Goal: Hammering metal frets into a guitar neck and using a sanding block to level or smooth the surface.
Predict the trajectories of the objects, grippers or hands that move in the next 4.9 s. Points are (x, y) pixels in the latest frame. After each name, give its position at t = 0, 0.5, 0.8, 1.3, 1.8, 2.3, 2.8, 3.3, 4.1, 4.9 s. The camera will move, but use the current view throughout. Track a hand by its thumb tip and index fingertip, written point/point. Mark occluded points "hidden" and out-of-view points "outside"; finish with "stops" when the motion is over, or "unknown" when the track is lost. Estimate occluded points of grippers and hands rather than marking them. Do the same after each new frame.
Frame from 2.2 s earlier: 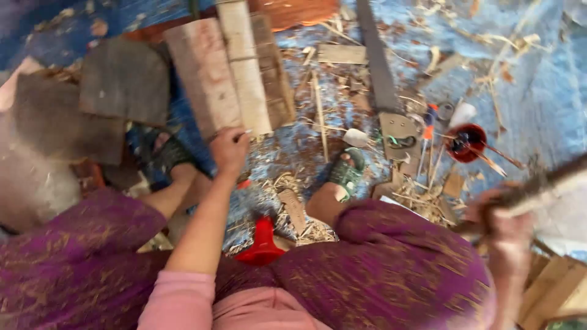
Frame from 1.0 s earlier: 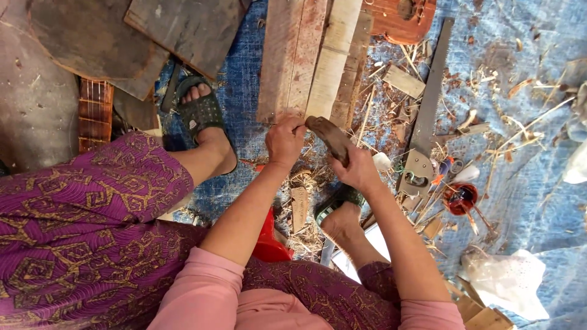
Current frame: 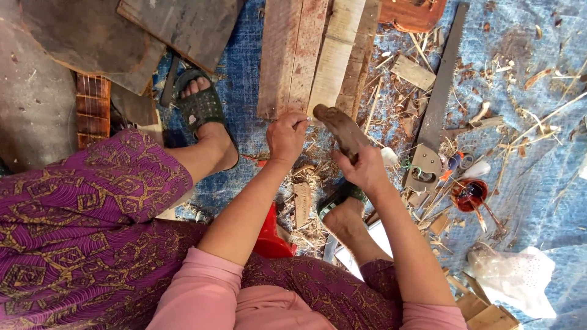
claw hammer: (345, 136) (361, 128) (373, 141) (365, 156) (365, 156) (365, 156) (365, 156) (361, 150) (331, 147) (339, 141)
right hand: (331, 157)/(343, 161) (351, 144)/(364, 144) (364, 147)/(375, 146) (308, 121)/(313, 112) (304, 119)/(305, 115) (306, 121)/(309, 115) (308, 122)/(311, 109) (352, 158)/(367, 145) (322, 164)/(340, 162) (324, 156)/(333, 151)

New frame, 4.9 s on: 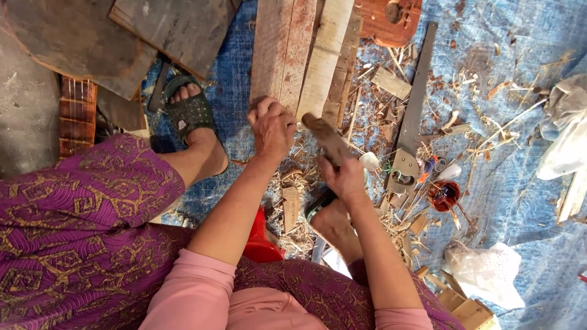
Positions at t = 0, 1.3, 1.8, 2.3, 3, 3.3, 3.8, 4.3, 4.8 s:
claw hammer: (330, 144) (335, 141) (335, 141) (355, 136) (347, 149) (386, 212) stops
pale fretted guitar neck: (326, 57) (326, 57) (326, 57) (326, 57) (326, 57) (326, 57) (344, 14) outside (213, 36)
right hand: (315, 159)/(323, 154) (318, 158)/(325, 155) (320, 157)/(324, 152) (339, 148)/(351, 156) (346, 151)/(360, 133) (322, 125)/(333, 106) (303, 84)/(340, 57) (344, 95)/(374, 47) (304, 119)/(299, 70)

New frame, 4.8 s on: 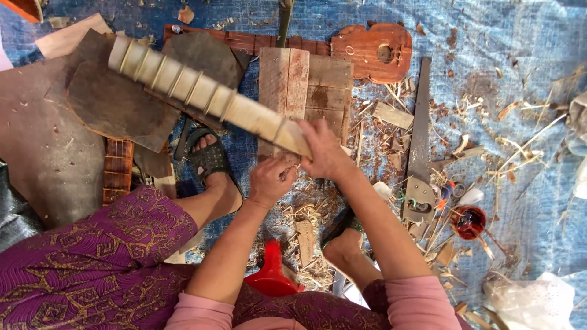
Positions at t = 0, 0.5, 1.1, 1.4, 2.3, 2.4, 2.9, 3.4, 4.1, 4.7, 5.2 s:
claw hammer: (353, 207) (353, 207) (353, 207) (368, 205) (424, 195) (421, 181) (392, 163) (391, 169) (403, 139) (373, 165) (372, 170)
pale fretted guitar neck: (216, 99) (234, 127) (238, 130) (252, 137) (187, 156) (185, 151) (179, 117) (240, 111) (280, 88) (267, 129) (265, 142)
left hand: (294, 168)/(290, 168) (282, 154)/(290, 134) (322, 165)/(332, 148) (320, 155)/(328, 132) (286, 141)/(291, 121) (287, 139)/(291, 120) (287, 125)/(292, 105) (303, 115)/(309, 96) (330, 113)/(340, 95) (324, 146)/(331, 127) (331, 152)/(337, 136)
right hand: (303, 157)/(293, 116) (295, 161)/(287, 129) (421, 231)/(413, 205) (351, 217)/(361, 193) (392, 212)/(397, 213) (396, 202)/(395, 208) (370, 187)/(374, 190) (361, 191)/(370, 192) (377, 159)/(381, 150) (354, 192)/(358, 189) (356, 192)/(361, 178)

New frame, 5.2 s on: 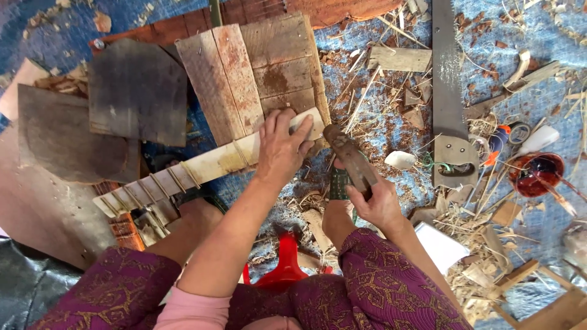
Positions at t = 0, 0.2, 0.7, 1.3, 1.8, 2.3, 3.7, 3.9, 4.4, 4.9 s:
claw hammer: (354, 165) (354, 166) (349, 166) (340, 167) (344, 168) (347, 162) (383, 163) (397, 146) (397, 146) (385, 175)
pale fretted guitar neck: (211, 165) (211, 166) (211, 173) (207, 176) (205, 177) (203, 180) (234, 177) (237, 179) (212, 157) (202, 155)
left hand: (309, 141)/(310, 121) (313, 141)/(310, 121) (305, 138)/(303, 123) (304, 140)/(310, 128) (302, 141)/(309, 129) (302, 140)/(307, 127) (320, 167)/(330, 147) (327, 172)/(336, 156) (304, 148)/(306, 122) (308, 135)/(300, 110)
right hand: (348, 186)/(355, 164) (350, 186)/(357, 160) (348, 186)/(355, 159) (338, 189)/(344, 166) (337, 190)/(347, 167) (344, 191)/(357, 183) (355, 167)/(362, 145) (325, 169)/(323, 148) (372, 147)/(376, 125) (378, 176)/(379, 159)

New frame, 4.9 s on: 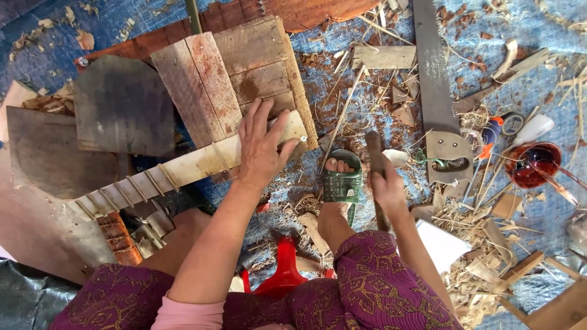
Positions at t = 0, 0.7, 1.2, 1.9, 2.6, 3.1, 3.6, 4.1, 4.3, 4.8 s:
claw hammer: (377, 174) (346, 140) (339, 140) (370, 155) (365, 140) (345, 145) (333, 158) (309, 162) (321, 175) (347, 180)
pale fretted guitar neck: (191, 168) (192, 167) (187, 167) (186, 164) (198, 164) (191, 167) (199, 188) stops
left hand: (297, 139)/(286, 115) (297, 139)/(289, 105) (295, 139)/(290, 104) (286, 148)/(283, 112) (298, 136)/(294, 101) (297, 137)/(293, 101) (280, 145)/(268, 110) stops
right hand: (373, 175)/(373, 158) (336, 143)/(334, 139) (326, 150)/(333, 151) (361, 178)/(359, 164) (361, 161)/(367, 129) (341, 166)/(345, 133) (331, 177)/(334, 150) (313, 179)/(318, 148) (324, 179)/(326, 151) (353, 187)/(353, 176)

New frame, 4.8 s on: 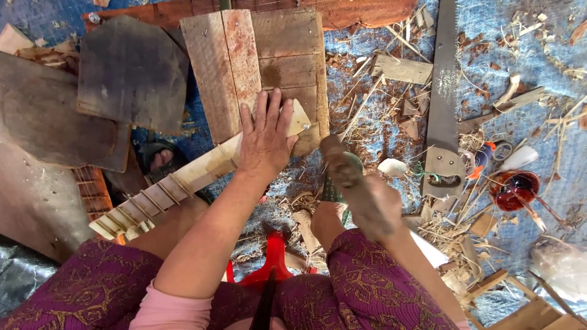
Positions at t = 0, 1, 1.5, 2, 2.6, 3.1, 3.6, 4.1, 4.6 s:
claw hammer: (356, 183) (408, 167) (391, 173) (389, 176) (388, 176) (400, 160) (416, 172) (446, 194) (446, 194)
pale fretted guitar neck: (204, 171) (213, 163) (232, 171) (218, 174) (210, 161) (217, 209) (184, 126) (215, 136) (207, 170)
wooden plank work stool: (255, 75) (255, 75) (255, 75) (255, 75) (255, 75) (255, 75) (260, 22) outside outside
small flat wood block: (403, 70) (403, 70) (403, 70) (403, 70) (403, 70) (403, 70) (403, 70) (403, 73) (496, 92)
left hand: (296, 136)/(290, 100) (294, 139)/(291, 104) (302, 145)/(313, 103) (291, 153)/(304, 137) (275, 132)/(294, 120) (296, 201)/(326, 199) (273, 133)/(304, 132) (286, 126)/(303, 113) (276, 144)/(290, 125)
right hand: (355, 191)/(356, 181) (383, 181)/(405, 157) (367, 190)/(386, 172) (361, 192)/(383, 170) (357, 189)/(378, 169) (359, 165)/(377, 141) (384, 171)/(405, 159) (409, 111)/(404, 68) (513, 108)/(558, 86)

